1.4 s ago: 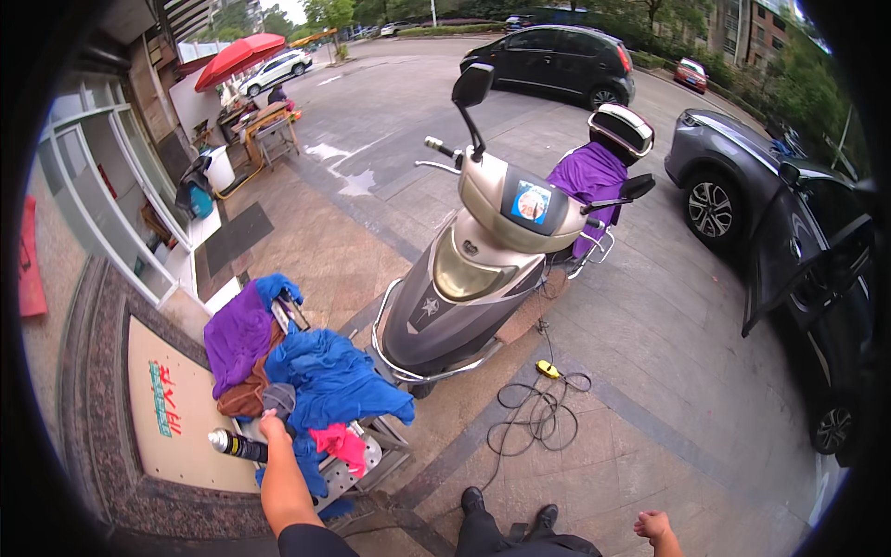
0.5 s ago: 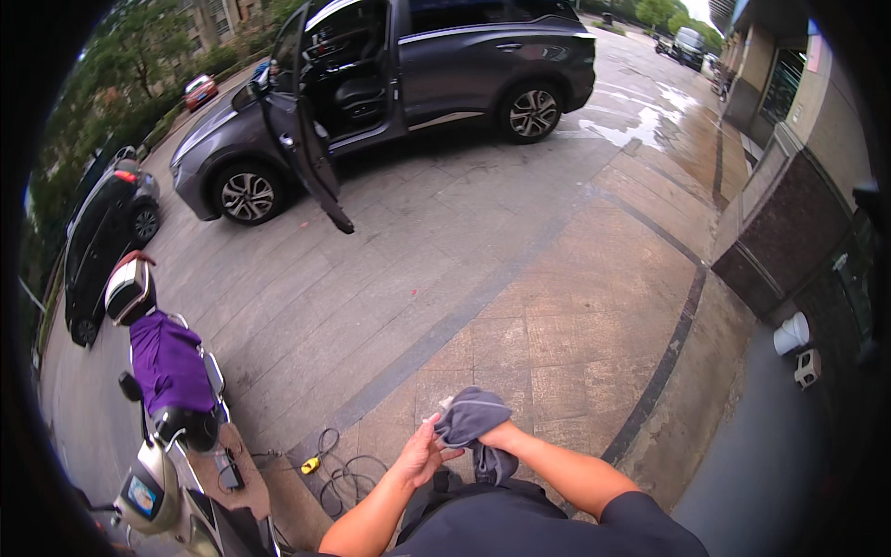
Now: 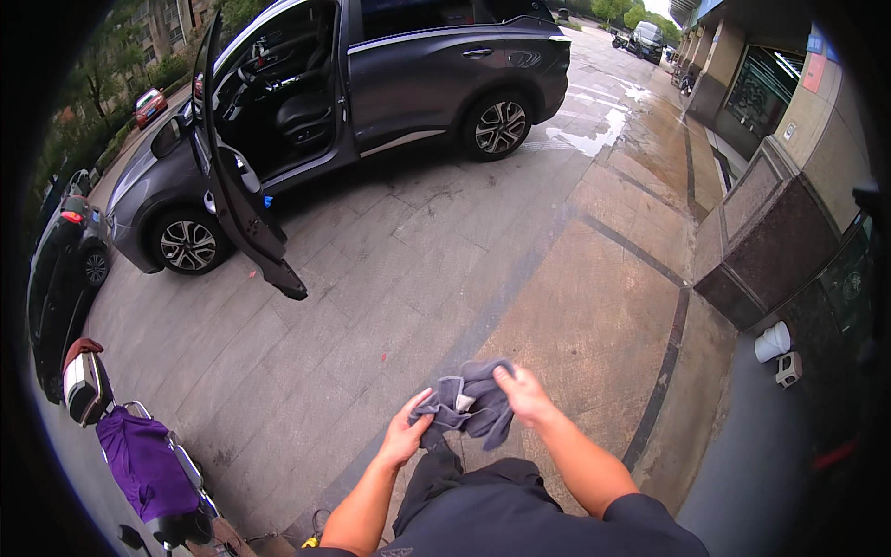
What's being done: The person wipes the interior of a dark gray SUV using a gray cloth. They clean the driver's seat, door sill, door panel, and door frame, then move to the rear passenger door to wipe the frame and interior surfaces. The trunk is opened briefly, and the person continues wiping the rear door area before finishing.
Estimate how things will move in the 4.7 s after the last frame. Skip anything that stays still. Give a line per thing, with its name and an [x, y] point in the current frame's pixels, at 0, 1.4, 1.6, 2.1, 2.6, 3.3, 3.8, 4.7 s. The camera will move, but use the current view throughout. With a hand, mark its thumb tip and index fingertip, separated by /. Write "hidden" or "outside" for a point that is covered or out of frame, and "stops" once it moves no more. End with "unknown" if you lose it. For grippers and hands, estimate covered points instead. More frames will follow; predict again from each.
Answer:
gray cloth: [471, 404] [426, 127] [410, 103] [416, 89] [405, 72] [433, 88] [442, 56] [473, 77]
left hand: [432, 416]/[431, 392] [420, 122]/[423, 121] [407, 108]/[385, 104] [391, 97]/[388, 97] [394, 68]/[393, 57] [425, 79]/[433, 78] [427, 55]/[419, 45] [475, 78]/[468, 79]
right hand: [494, 372]/[482, 374] [439, 136]/[428, 123] [411, 101]/[406, 100] [445, 82]/[439, 81] [407, 73]/[395, 79] [428, 90]/[432, 87] [453, 49]/[442, 46] [483, 77]/[481, 74]

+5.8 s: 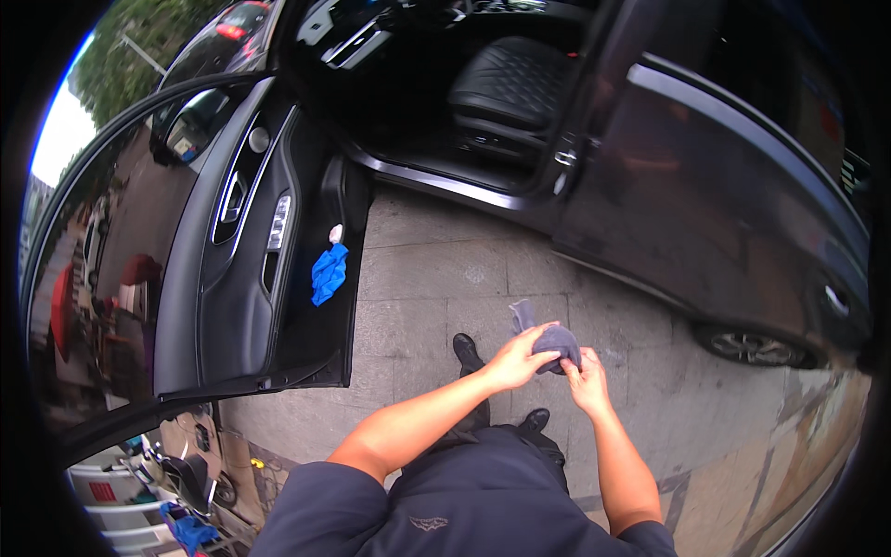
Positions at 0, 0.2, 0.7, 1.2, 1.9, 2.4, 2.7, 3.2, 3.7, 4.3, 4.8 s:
gray cloth: [554, 345] [498, 310] [404, 202] [391, 163] [367, 147] [402, 161] [436, 170] [471, 178] [554, 201] [502, 181] [547, 178]
left hand: [556, 353]/[558, 325] [492, 328]/[490, 314] [408, 212]/[434, 225] [369, 169]/[373, 177] [412, 269]/[412, 275] [413, 281]/[414, 288] [400, 283]/[399, 287] [408, 308]/[408, 314] [402, 280]/[403, 285] [392, 279]/[393, 285] [475, 83]/[474, 74]
right hand: [563, 361]/[571, 349] [529, 309]/[520, 281] [421, 171]/[406, 167] [426, 154]/[420, 139] [357, 146]/[364, 131] [379, 174]/[384, 150] [421, 176]/[419, 162] [435, 181]/[428, 166] [548, 201]/[558, 190] [541, 161]/[534, 163] [566, 170]/[561, 176]

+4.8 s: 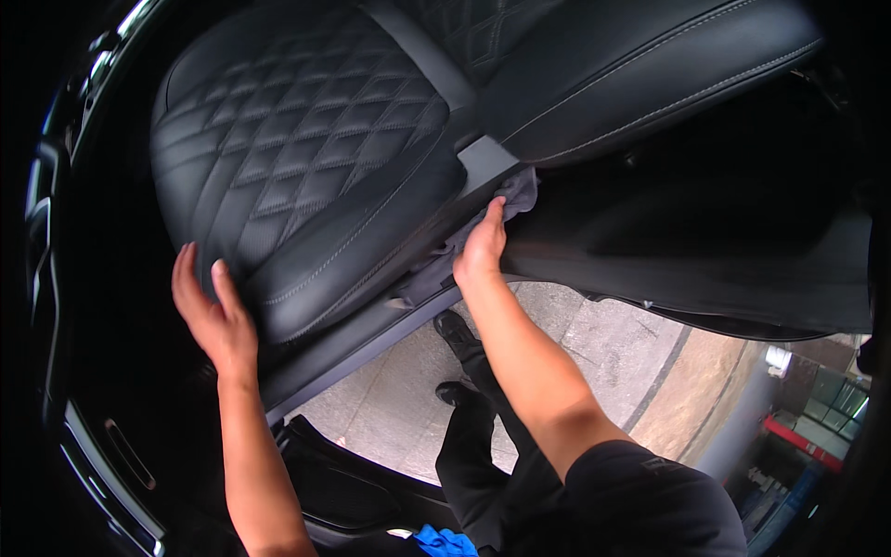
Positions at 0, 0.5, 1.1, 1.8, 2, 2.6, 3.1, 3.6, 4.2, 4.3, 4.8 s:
gray cloth: [480, 226] [463, 232] [477, 216] [470, 201] [475, 197] [463, 212] [445, 224] [454, 240] [373, 319] [381, 316] [309, 328]
left hand: [221, 263]/[193, 244] [237, 256]/[216, 233] [241, 253]/[218, 233] [241, 250]/[221, 232] [243, 253]/[221, 231] [244, 257]/[220, 233] [242, 256]/[219, 235] [247, 255]/[222, 235] [246, 253]/[226, 229] [244, 254]/[225, 230] [310, 402]/[310, 392]
right hand: [507, 195]/[482, 195] [495, 208]/[484, 198] [496, 196]/[497, 188] [538, 169]/[515, 164] [548, 168]/[528, 153] [449, 192]/[474, 181] [496, 203]/[493, 196] [511, 171]/[500, 177] [434, 243]/[397, 240] [448, 238]/[412, 240] [323, 306]/[304, 280]

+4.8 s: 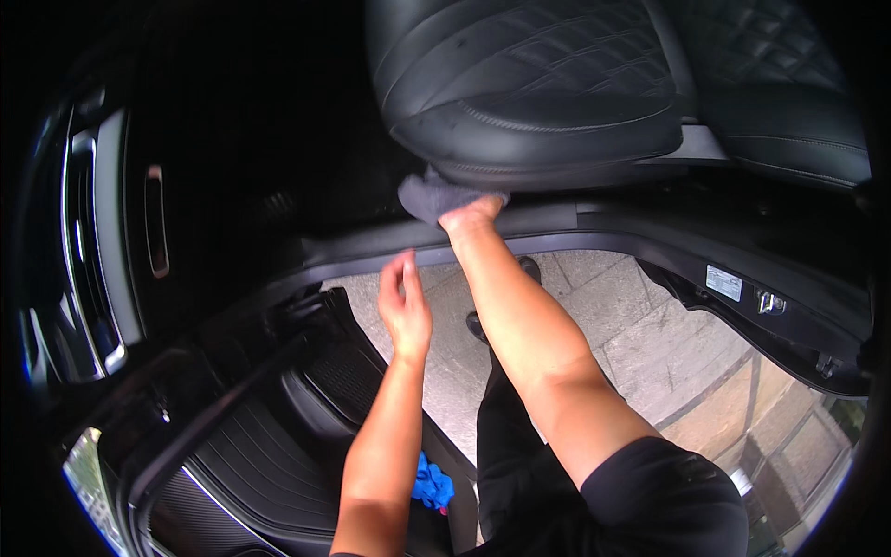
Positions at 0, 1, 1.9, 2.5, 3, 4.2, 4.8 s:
gray cloth: [439, 198] [600, 191] [630, 194] hidden [577, 296] [117, 337] [151, 301]
left hand: [411, 267]/[411, 258] [490, 383]/[493, 380] [499, 400]/[498, 396] [473, 378]/[475, 378] [567, 383]/[519, 336] [150, 338]/[137, 342] [172, 291]/[166, 301]
right hand: [468, 184]/[460, 151] [603, 210]/[564, 184] [608, 221]/[620, 194] unknown

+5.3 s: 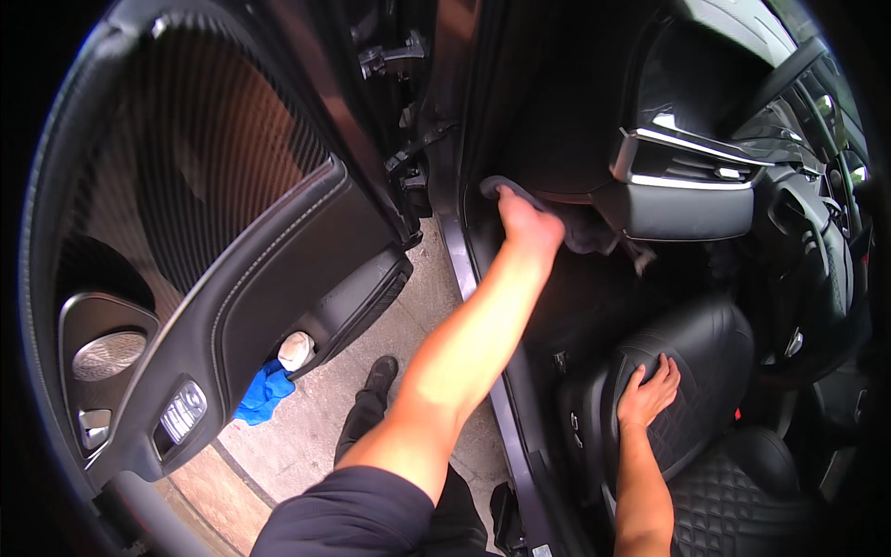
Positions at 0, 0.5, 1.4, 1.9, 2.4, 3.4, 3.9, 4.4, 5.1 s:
gray cloth: [571, 223] [519, 68] outside outside hidden hidden hidden hidden outside
left hand: [501, 176]/[534, 166] [564, 139]/[532, 98] outside outside unknown
right hand: [643, 369]/[666, 357] [642, 369]/[663, 357] [638, 368]/[661, 356] [636, 360]/[658, 351] [519, 474]/[529, 456] outside outside outside outside

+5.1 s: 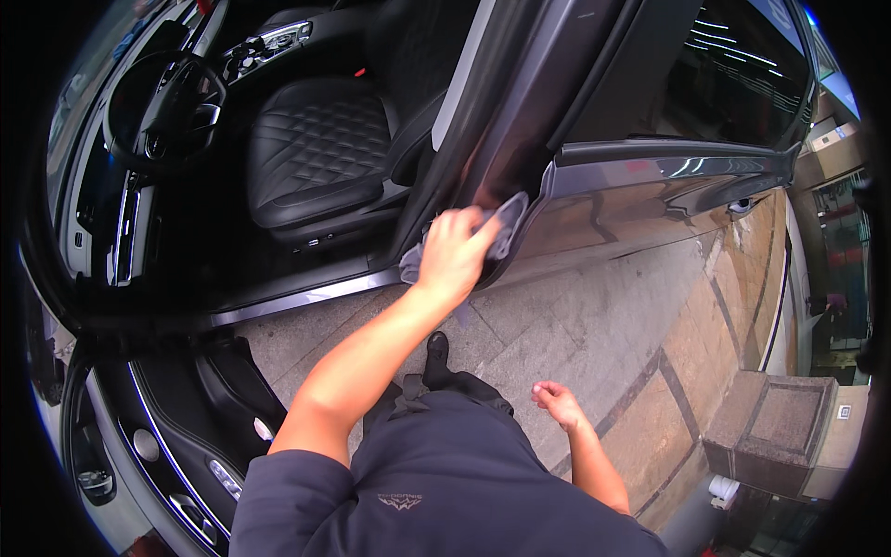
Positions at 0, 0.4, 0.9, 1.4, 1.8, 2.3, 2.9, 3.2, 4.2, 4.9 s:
gray cloth: [480, 234] [535, 229] [561, 218] [518, 273] [460, 303] [427, 315] [444, 282] [452, 279] [410, 269] [388, 291]
left hand: [475, 239]/[492, 220] [521, 243]/[516, 203] [566, 233]/[569, 188] [524, 283]/[507, 264] [471, 309]/[457, 292] [435, 317]/[425, 314] [458, 281]/[452, 270] [455, 281]/[450, 273] [410, 271]/[404, 266] [371, 308]/[370, 295]
right hand: [536, 391]/[534, 390] [550, 388]/[548, 388] [557, 442]/[554, 444] [619, 380]/[621, 385] [605, 380]/[606, 384] [604, 379]/[604, 382] [597, 376]/[597, 380] [588, 381]/[587, 384] [583, 379]/[582, 382] [578, 373]/[577, 376]

